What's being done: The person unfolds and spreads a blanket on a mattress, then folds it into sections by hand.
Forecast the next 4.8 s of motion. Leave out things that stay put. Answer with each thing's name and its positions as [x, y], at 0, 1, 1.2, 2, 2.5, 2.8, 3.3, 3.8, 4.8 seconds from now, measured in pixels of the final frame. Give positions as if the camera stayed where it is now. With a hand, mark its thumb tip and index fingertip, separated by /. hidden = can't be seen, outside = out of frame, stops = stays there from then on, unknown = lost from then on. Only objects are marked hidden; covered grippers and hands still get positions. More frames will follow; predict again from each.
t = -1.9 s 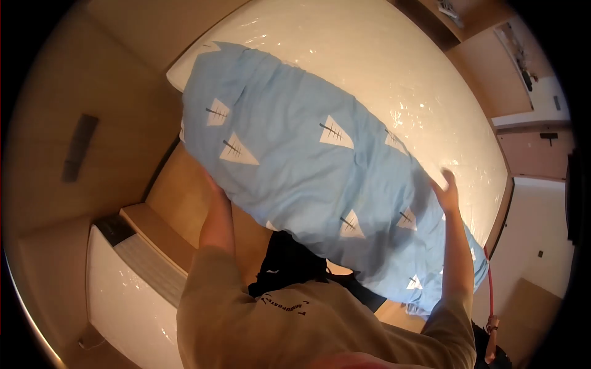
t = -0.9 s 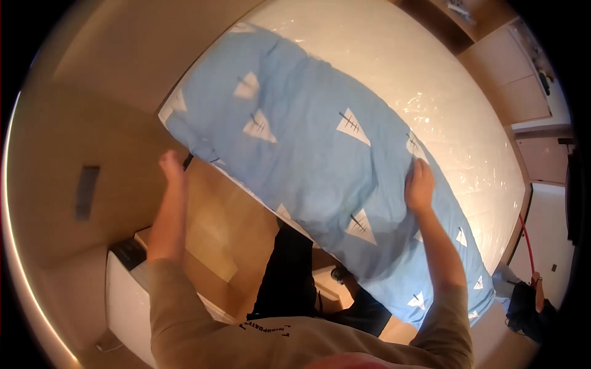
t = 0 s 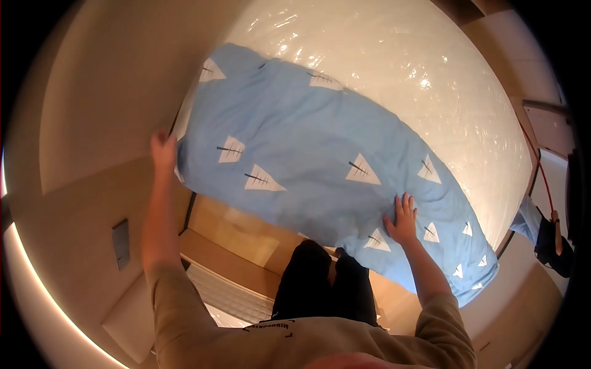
blue blanket with white tree pattern: [337, 171] [323, 157] [306, 154] [302, 161] [298, 159] [297, 163] [290, 176] [332, 182] [440, 258]
left hand: [173, 133]/[167, 128] [201, 142]/[200, 131] [187, 134]/[181, 125] [250, 155]/[224, 139] [246, 160]/[221, 144] [252, 152]/[226, 135] [186, 174]/[182, 171] [184, 157]/[176, 151] [370, 248]/[371, 236]
right hand: [387, 219]/[399, 197] [389, 186]/[394, 184] [354, 121]/[357, 118] [284, 49]/[289, 45] [280, 76]/[279, 72] [321, 54]/[323, 53] [342, 226]/[337, 205] [362, 215]/[359, 197] [450, 304]/[445, 298]

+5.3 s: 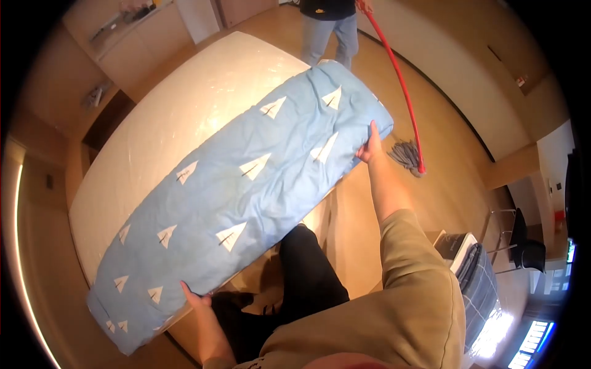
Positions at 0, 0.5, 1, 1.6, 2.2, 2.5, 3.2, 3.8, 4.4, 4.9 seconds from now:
blue blanket with white tree pattern: [231, 194] [253, 177] [226, 194] [153, 300] [134, 319] [145, 307] [153, 314] [181, 257] [178, 251] [177, 228]
left hand: [180, 280]/[188, 274] [188, 268]/[194, 269] [190, 273]/[200, 278] [152, 315]/[144, 301] [196, 344]/[165, 333] [179, 310]/[153, 293] [181, 321]/[158, 302] [189, 289]/[182, 281] [163, 289]/[164, 275] [179, 255]/[177, 244]
right hand: [372, 118]/[356, 124] [376, 126]/[376, 127] [332, 80]/[349, 67] [266, 324]/[244, 325] [202, 329]/[189, 299] [214, 314]/[205, 290] [172, 340]/[157, 316] [272, 267]/[275, 263] [268, 240]/[252, 243] [267, 212]/[261, 205]

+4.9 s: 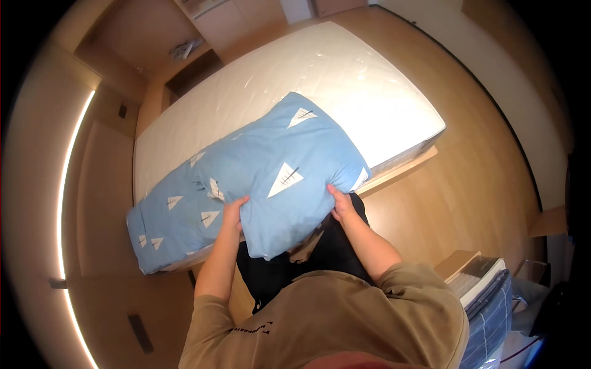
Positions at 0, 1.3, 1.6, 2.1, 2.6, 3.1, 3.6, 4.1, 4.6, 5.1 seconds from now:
blue blanket with white tree pattern: [254, 175] [241, 175] [237, 184] [225, 188] [233, 175] [240, 173] [295, 143] [303, 143] [304, 136] [312, 138]
left hand: [248, 196]/[248, 189] [249, 195]/[237, 181] [246, 203]/[241, 193] [222, 169]/[222, 171] [204, 168]/[209, 170] [219, 157]/[226, 160] [293, 76]/[302, 66] [315, 149]/[302, 135] stops
right hand: [330, 184]/[326, 180] [307, 178]/[302, 176] [300, 191]/[297, 187] [296, 196]/[298, 194] [298, 190]/[304, 187] [302, 175]/[302, 174] [391, 133]/[373, 130] [337, 108]/[338, 97] [308, 90]/[311, 84] [325, 114]/[326, 108]

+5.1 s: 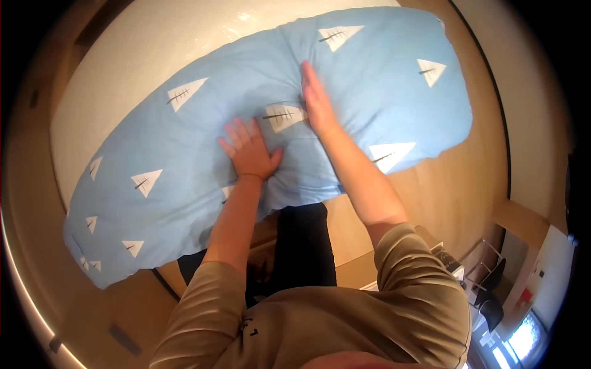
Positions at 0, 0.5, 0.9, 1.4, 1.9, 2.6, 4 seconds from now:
blue blanket with white tree pattern: [268, 129] [242, 142] [252, 141] [264, 150] [252, 165] [156, 255] [153, 237]
left hand: [278, 146]/[250, 120] [265, 157]/[238, 131] [275, 159]/[249, 130] [338, 168]/[321, 137] [320, 167]/[307, 137] [176, 271]/[171, 254] [137, 198]/[122, 196]
right hand: [305, 87]/[306, 65] [405, 192]/[389, 185] [442, 132]/[429, 127] [454, 142]/[446, 135] [338, 229]/[359, 209] [248, 315]/[229, 302] [283, 227]/[304, 187]

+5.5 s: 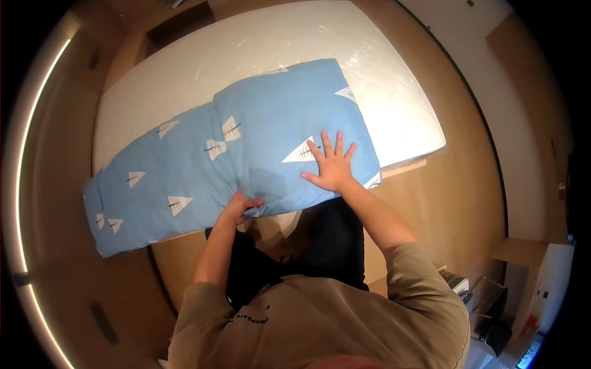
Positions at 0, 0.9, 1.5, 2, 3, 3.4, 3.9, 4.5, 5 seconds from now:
blue blanket with white tree pattern: [245, 152] [277, 132] [280, 140] [269, 146] [136, 197] [103, 228] [125, 214] [167, 199] [157, 207]
left hand: [263, 201]/[262, 188] [300, 118]/[283, 97] [279, 157]/[252, 152] [284, 154]/[270, 152] [96, 256]/[105, 258] [86, 253]/[90, 247] [77, 247]/[76, 246] [177, 247]/[180, 236] [136, 243]/[112, 238]
right hand: [305, 175]/[314, 141] [343, 145]/[352, 124] [377, 141]/[375, 140] [378, 140]/[375, 134] [178, 206]/[186, 182] [183, 252]/[174, 230] [235, 299]/[242, 279] [207, 288]/[222, 270] [173, 206]/[200, 190]

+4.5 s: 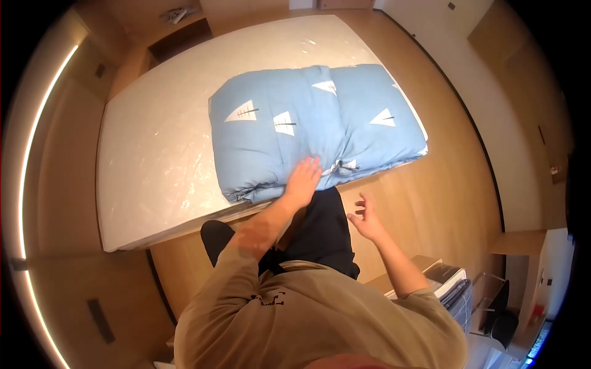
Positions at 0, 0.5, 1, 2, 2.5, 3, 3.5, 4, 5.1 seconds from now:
blue blanket with white tree pattern: [314, 129] [301, 136] [262, 133] [190, 161] [176, 159] [196, 160] [211, 165] [180, 164] [223, 133]
left hand: [310, 182]/[319, 166] [243, 190]/[211, 182] [208, 191]/[195, 178] [146, 193]/[134, 191] [147, 187]/[134, 186] [146, 191]/[132, 189] [128, 223]/[133, 224] [120, 217]/[115, 216] [221, 175]/[215, 161]
right hand: [349, 215]/[363, 193] [318, 137]/[334, 130] [273, 128]/[275, 132] [178, 161]/[187, 144] [154, 133]/[162, 119] [180, 225]/[177, 203] [270, 217]/[270, 197] [181, 188]/[178, 168] [206, 193]/[212, 177]

